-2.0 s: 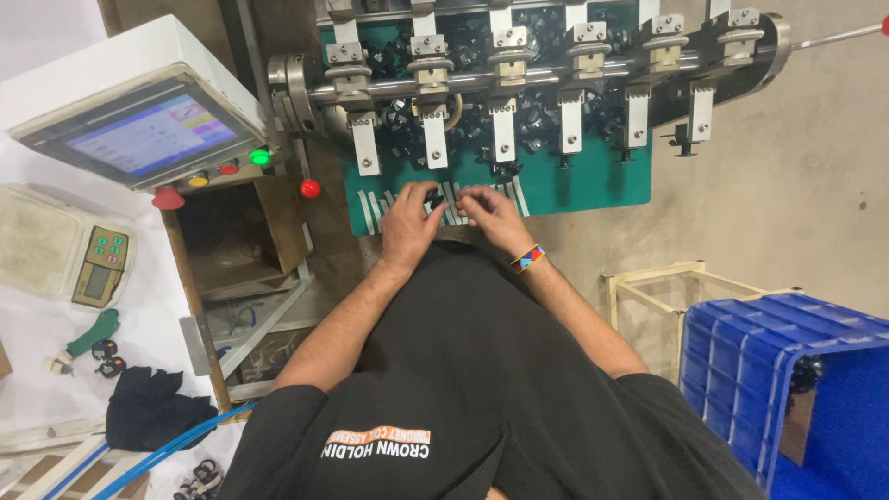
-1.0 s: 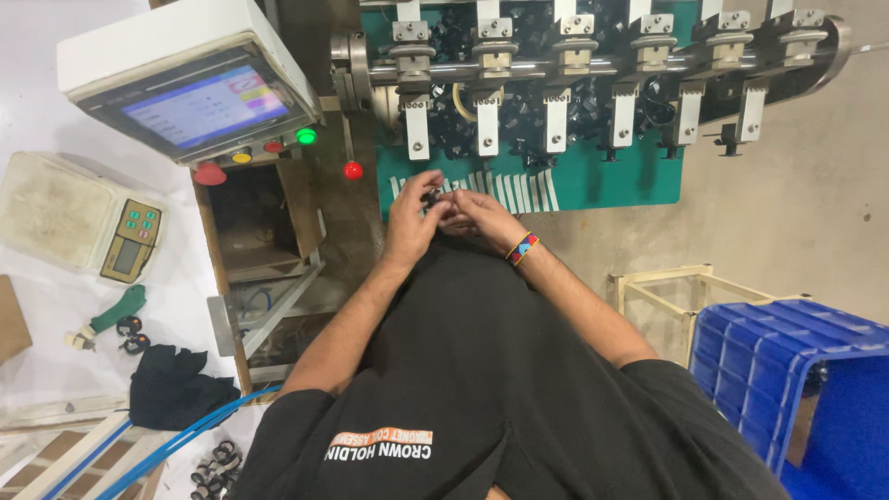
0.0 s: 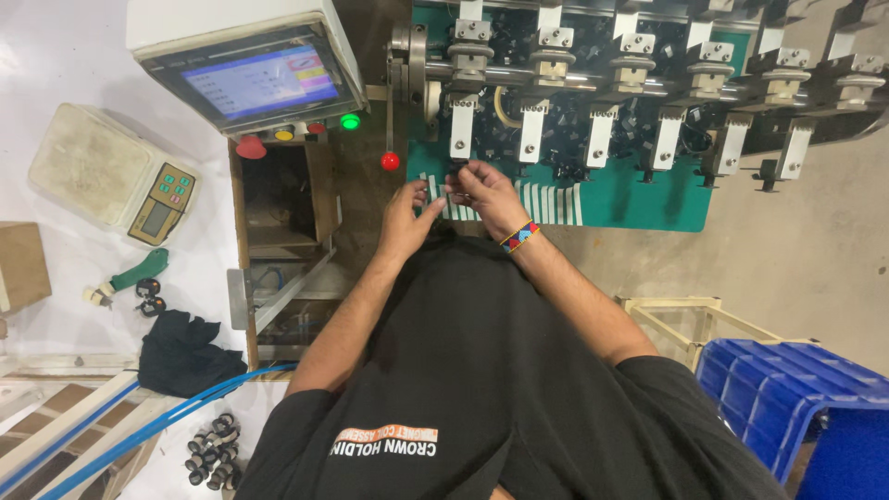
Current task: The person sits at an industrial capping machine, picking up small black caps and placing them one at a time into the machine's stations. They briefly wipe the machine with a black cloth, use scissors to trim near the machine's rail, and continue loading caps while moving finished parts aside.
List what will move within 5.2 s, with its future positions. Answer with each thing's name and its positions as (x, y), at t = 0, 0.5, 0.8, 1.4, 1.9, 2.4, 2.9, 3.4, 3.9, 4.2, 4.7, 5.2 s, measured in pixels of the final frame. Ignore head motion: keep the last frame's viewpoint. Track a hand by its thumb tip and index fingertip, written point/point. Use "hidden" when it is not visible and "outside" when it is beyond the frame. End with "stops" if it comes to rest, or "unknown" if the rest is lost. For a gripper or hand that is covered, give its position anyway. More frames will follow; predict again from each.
roll of masking tape: (518, 106) (518, 106) (517, 104) (528, 138) (602, 249) (636, 253) (613, 246) (621, 259) (602, 250) (608, 259) (587, 246) (601, 255)
strip of masking tape: hidden hidden hidden hidden hidden hidden hidden (621, 231) (610, 206) stops
strip of masking tape: hidden hidden hidden hidden hidden hidden hidden hidden hidden (589, 237) (602, 210) (602, 204)
left hand: (448, 197)/(427, 176) (452, 199)/(447, 190) (448, 223)/(442, 219) (490, 221)/(478, 201) (610, 250)/(598, 235) (671, 184)/(664, 183) (660, 192)/(671, 162) (632, 213)/(627, 201) (633, 210)/(636, 175) (612, 241)/(606, 227) (619, 203)/(621, 176) (615, 214)/(611, 203)
right hand: (463, 171)/(456, 170) (454, 176)/(451, 167) (507, 132)/(504, 124) (527, 168)/(521, 151) (590, 259)/(594, 247) (648, 224)/(624, 237) (610, 222)/(602, 235) (629, 238)/(606, 248) (599, 229)/(592, 233) (604, 247)/(591, 251) (587, 224)/(573, 249) (607, 238)/(584, 246)

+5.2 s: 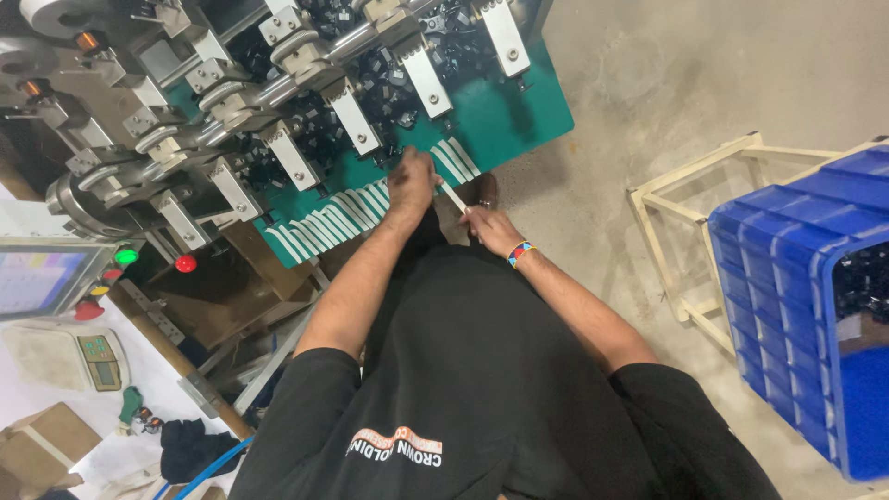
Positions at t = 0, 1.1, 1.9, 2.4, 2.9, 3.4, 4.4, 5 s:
roll of masking tape: (468, 214) (464, 219) (485, 211) (557, 243) (460, 184) (277, 144) stops
black cloth: (197, 450) (197, 450) (197, 450) (197, 450) (197, 450) (197, 450) (197, 450) (125, 380)
strip of masking tape: (451, 194) (435, 162) stops
strip of masking tape: hidden (444, 203) (425, 169) stops
left hand: (451, 170)/(437, 162) (452, 191)/(438, 187) (410, 157)/(399, 146) (388, 144)/(386, 134) (379, 262)/(379, 256) (350, 306)/(354, 302) (168, 395)/(144, 413) (149, 390)/(129, 394)
right hand: (457, 198)/(448, 213) (439, 218)/(441, 212) (475, 200)/(479, 220) (539, 229)/(543, 249) (454, 210)/(446, 195) (299, 164)/(265, 158) (362, 166)/(361, 157) (235, 270)/(228, 263)

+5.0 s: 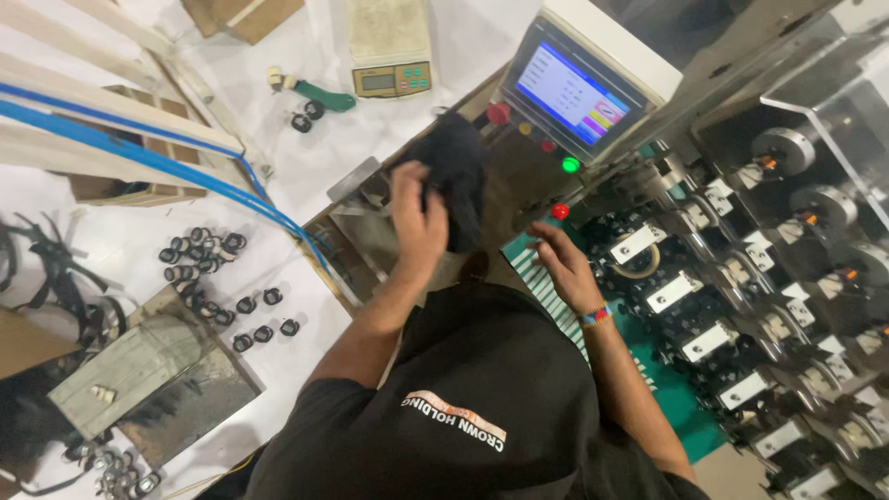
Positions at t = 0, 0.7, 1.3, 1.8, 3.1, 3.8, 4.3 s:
black cloth: (453, 178) (604, 264) (635, 287) (554, 211) (580, 270) (735, 404) (610, 393)
left hand: (431, 191)/(426, 172) (541, 303)/(583, 253) (571, 306)/(595, 277) (525, 185)/(555, 150) (509, 313)/(530, 298) (618, 395)/(649, 337) (605, 397)/(603, 344)
right hand: (544, 249)/(537, 231) (568, 247)/(579, 212) (613, 256)/(617, 220) (532, 248)/(533, 210) (628, 330)/(694, 306) (832, 444)/(813, 414) (603, 446)/(604, 417)

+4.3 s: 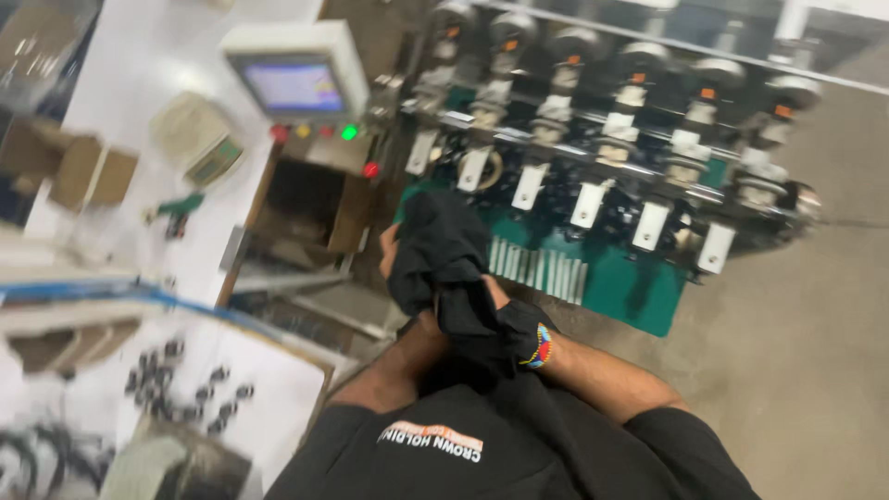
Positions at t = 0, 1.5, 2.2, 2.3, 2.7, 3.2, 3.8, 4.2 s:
black cloth: (451, 275) (307, 202) (102, 235) (101, 236) (131, 236) stops
left hand: (460, 283)/(443, 245) (294, 199)/(298, 199) (87, 229)/(33, 238) (103, 208)/(65, 202) (401, 285)/(402, 282) (413, 263)/(408, 267) (436, 297)/(443, 291) (453, 296)/(449, 288)
right hand: (447, 316)/(438, 293) (334, 249)/(314, 220) (519, 316)/(522, 309) (521, 324)/(523, 320) (516, 328)/(515, 328) (541, 331)/(541, 341) (593, 349)/(586, 359) (587, 343)/(575, 350)

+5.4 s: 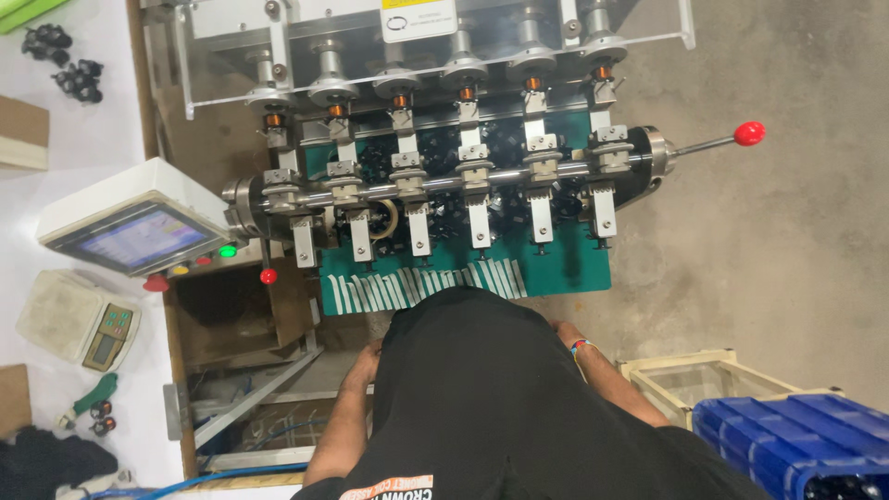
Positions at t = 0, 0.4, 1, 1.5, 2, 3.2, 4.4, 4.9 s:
short lever with red ball knob: (268, 276) (268, 276) (268, 276) (268, 276) (268, 276) (267, 275) (265, 250) (276, 272)
left hand: (401, 338)/(400, 328) (396, 337)/(398, 330) (398, 337)/(395, 332) (397, 340)/(395, 334) (397, 341)/(396, 335) (246, 233)/(267, 244) (257, 227)/(287, 240) (209, 240)/(255, 223)
right hand: (529, 331)/(530, 323) (523, 329)/(519, 323) (521, 330)/(522, 322) (521, 330)/(522, 323) (522, 330)/(523, 323) (789, 74)/(749, 72) (707, 130)/(709, 159) (649, 135)/(640, 139)

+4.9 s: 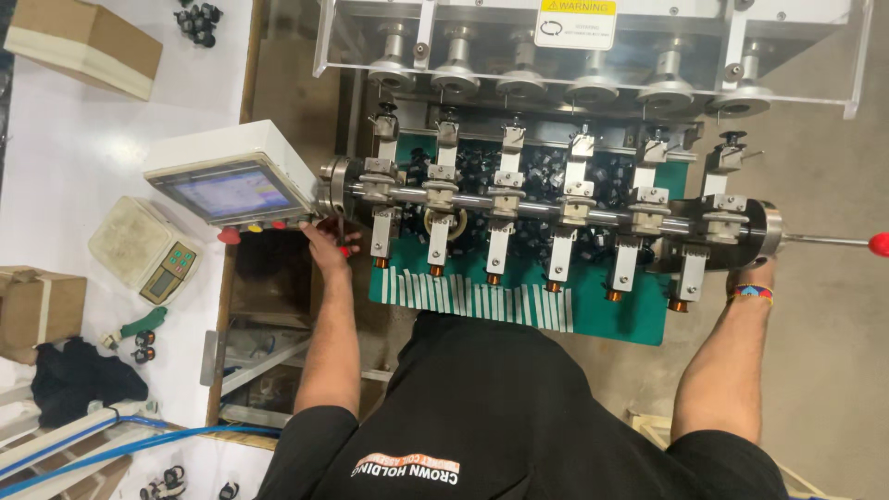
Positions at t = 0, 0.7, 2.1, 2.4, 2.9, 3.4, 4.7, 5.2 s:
black-handled scissors: hidden hidden hidden hidden (640, 236) (568, 309) (484, 315) (483, 316)
left hand: (291, 208)/(332, 199) (440, 353)/(433, 360) (444, 337)/(440, 340) (447, 338)/(442, 339) (450, 336)/(445, 342) (449, 328)/(444, 331) (413, 322)/(414, 326) (415, 326)/(418, 328)
right hand: (757, 207)/(743, 208) (623, 266)/(631, 255) (639, 220)/(645, 194) (619, 228)/(642, 197) (623, 232)/(647, 202) (564, 319)/(574, 298) (486, 335)/(495, 317) (488, 336)/(496, 317)

